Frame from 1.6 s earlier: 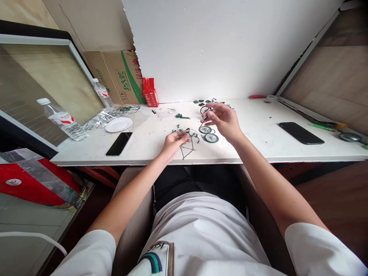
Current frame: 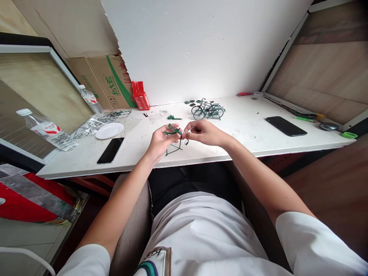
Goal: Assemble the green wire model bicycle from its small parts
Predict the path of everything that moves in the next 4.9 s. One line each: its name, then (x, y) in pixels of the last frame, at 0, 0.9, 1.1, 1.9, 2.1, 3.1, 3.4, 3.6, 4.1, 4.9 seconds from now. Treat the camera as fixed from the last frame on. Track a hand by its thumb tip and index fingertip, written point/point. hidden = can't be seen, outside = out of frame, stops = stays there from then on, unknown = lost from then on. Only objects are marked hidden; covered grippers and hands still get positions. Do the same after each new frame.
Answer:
small spoked model wheel: (203, 137) (203, 137) (204, 138) (203, 134) (198, 128) (187, 125) (185, 127) (185, 126) (181, 135) (182, 136)
left hand: (181, 134)/(178, 126) (180, 132)/(180, 129) (179, 131)/(178, 129) (180, 129)/(179, 130) (181, 129)/(180, 130) (175, 133)/(178, 128) (175, 133)/(178, 128) (177, 134)/(177, 129) (173, 135)/(179, 132) (168, 137)/(176, 138)
right hand: (181, 138)/(186, 138) (195, 130)/(204, 132) (201, 138)/(209, 136) (200, 134)/(205, 131) (198, 127)/(205, 128) (193, 130)/(189, 122) (192, 130)/(188, 124) (192, 129)/(188, 124) (187, 134)/(186, 135) (181, 129)/(185, 136)

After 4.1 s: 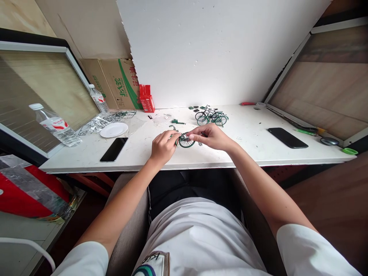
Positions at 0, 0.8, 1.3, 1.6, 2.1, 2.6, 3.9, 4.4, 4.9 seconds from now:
green model bicycle frame: (176, 136) (177, 137) (177, 137) (177, 137) (178, 131) (174, 125) (169, 130) (157, 125) (151, 129)
small spoked model wheel: (186, 140) (187, 140) (184, 141) (185, 141) (192, 133) (190, 130) (184, 133) (172, 127) (165, 129)
mini screwdriver: hidden hidden hidden hidden hidden hidden (203, 146) (211, 144) (217, 142)
left hand: (175, 139)/(182, 136) (171, 140)/(179, 142) (171, 140)/(178, 143) (173, 140)/(180, 141) (169, 126)/(163, 122) (190, 146)/(191, 137) (180, 133)/(178, 134) (167, 127)/(165, 128) (163, 129)/(160, 131)
right hand: (191, 139)/(189, 139) (184, 133)/(188, 140) (183, 135)/(186, 143) (183, 137)/(186, 142) (190, 129)/(195, 135) (190, 126)/(196, 134) (189, 126)/(190, 135) (205, 132)/(206, 135) (201, 132)/(201, 135)

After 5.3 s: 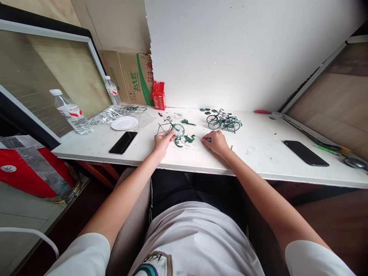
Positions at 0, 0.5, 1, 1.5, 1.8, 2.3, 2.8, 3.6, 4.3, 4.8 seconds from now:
green model bicycle frame: (165, 129) (165, 129) (164, 129) (163, 133) (166, 132) (168, 131) (169, 132) (171, 132) stops
small spoked model wheel: (178, 130) (178, 131) (178, 131) (178, 134) (180, 135) (182, 136) (182, 137) stops
mini screwdriver: (231, 147) (232, 151) (233, 155) (233, 150) stops
left hand: (176, 129)/(172, 131) (177, 130)/(173, 131) (176, 130)/(172, 132) (175, 135)/(172, 135) (177, 135)/(173, 135) (179, 135)/(176, 136) (180, 136)/(177, 136) stops
right hand: (203, 138)/(203, 139) (218, 126)/(219, 134) (213, 140)/(216, 147) (193, 136)/(194, 138) (192, 138)/(193, 140) (195, 136)/(195, 137) (193, 137)/(193, 133) (192, 139)/(192, 132) (196, 134)/(193, 134) (198, 134)/(193, 134)

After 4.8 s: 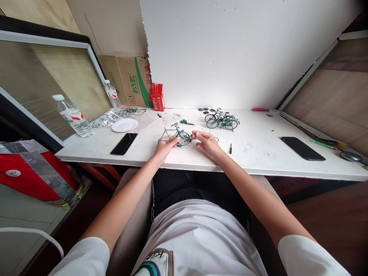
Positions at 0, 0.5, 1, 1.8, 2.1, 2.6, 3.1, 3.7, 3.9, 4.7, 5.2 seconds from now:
left hand: (181, 138)/(178, 138) (181, 138)/(179, 139) (183, 139)/(181, 141) (183, 138)/(181, 142) (183, 139)/(182, 142) (184, 139)/(182, 143) stops
right hand: (196, 134)/(192, 134) (187, 145)/(186, 142) (186, 146)/(187, 144) (186, 147)/(186, 144) (186, 147)/(187, 144) (186, 146)/(188, 143) (186, 146)/(188, 143) (188, 140)/(189, 140) (192, 134)/(192, 136) (190, 136)/(192, 143) (190, 136)/(192, 144)

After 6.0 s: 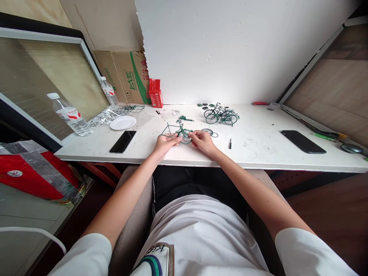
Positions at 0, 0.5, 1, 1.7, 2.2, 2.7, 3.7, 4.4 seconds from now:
green model bicycle frame: (173, 130) (172, 130) (168, 128) (159, 126) stops
small spoked model wheel: (186, 136) (186, 137) (182, 132) (172, 129) stops
left hand: (183, 138)/(179, 135) (183, 138)/(179, 135) (179, 135)/(176, 132) (170, 130)/(165, 129) stops
right hand: (189, 133)/(192, 140) (189, 133)/(192, 141) (193, 130)/(192, 134) (183, 145)/(182, 139) (188, 142)/(186, 135) (188, 141)/(188, 133) (187, 140)/(186, 142) (189, 139)/(188, 142)

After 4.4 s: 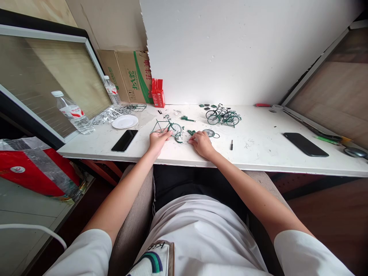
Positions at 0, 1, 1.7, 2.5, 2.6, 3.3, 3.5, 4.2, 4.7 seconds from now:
green model bicycle frame: (163, 126) (164, 126) (164, 126) (164, 126) (164, 126) (163, 126) (165, 125) (170, 129) (176, 130)
small spoked model wheel: (176, 130) (177, 130) (177, 130) (177, 131) (177, 131) (176, 131) (179, 129) (183, 133) (185, 136)
left hand: (173, 131)/(169, 129) (174, 132)/(169, 129) (174, 132)/(170, 130) (174, 132)/(170, 130) (174, 132)/(170, 130) (174, 132)/(169, 130) (176, 131)/(172, 129) (182, 135)/(177, 133) (184, 137)/(180, 135)
right hand: (191, 139)/(190, 142) (193, 137)/(191, 139) (192, 140)/(192, 137) (202, 134)/(198, 135) (202, 139)/(198, 140) (197, 140)/(196, 141) (198, 139)/(195, 138) (194, 134)/(190, 133) (188, 139)/(188, 141)

